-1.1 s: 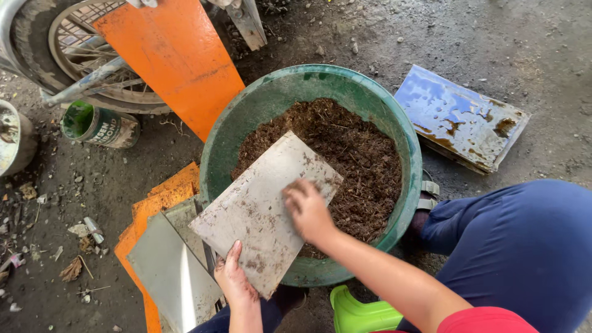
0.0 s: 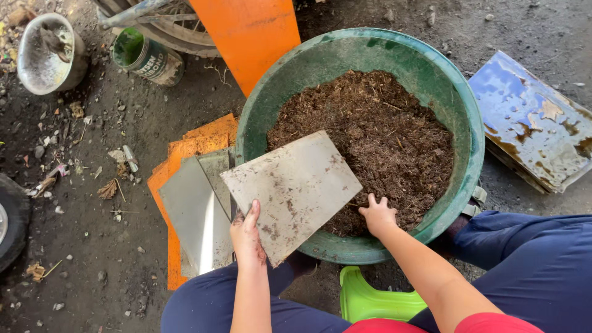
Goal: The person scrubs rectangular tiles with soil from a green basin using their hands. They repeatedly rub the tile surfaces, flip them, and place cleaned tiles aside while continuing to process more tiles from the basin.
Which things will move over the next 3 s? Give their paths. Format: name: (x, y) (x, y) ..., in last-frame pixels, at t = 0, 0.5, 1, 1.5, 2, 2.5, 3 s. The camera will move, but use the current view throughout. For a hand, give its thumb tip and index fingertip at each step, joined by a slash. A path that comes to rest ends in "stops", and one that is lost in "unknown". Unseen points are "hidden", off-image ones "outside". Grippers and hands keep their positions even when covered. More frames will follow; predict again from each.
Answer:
grey rectangular tile: (291, 194) (303, 191) (306, 204) stops
left hand: (255, 202)/(253, 200) (271, 193)/(270, 191) (258, 193)/(257, 184) (260, 197)/(264, 182) (268, 198)/(264, 190) (274, 197)/(258, 186) (242, 205)/(260, 192)
right hand: (372, 220)/(359, 208) (382, 189)/(382, 161) (301, 184)/(303, 172) (324, 189)/(323, 177) (301, 165)/(303, 153) (299, 161)/(295, 159) (284, 218)/(273, 196)

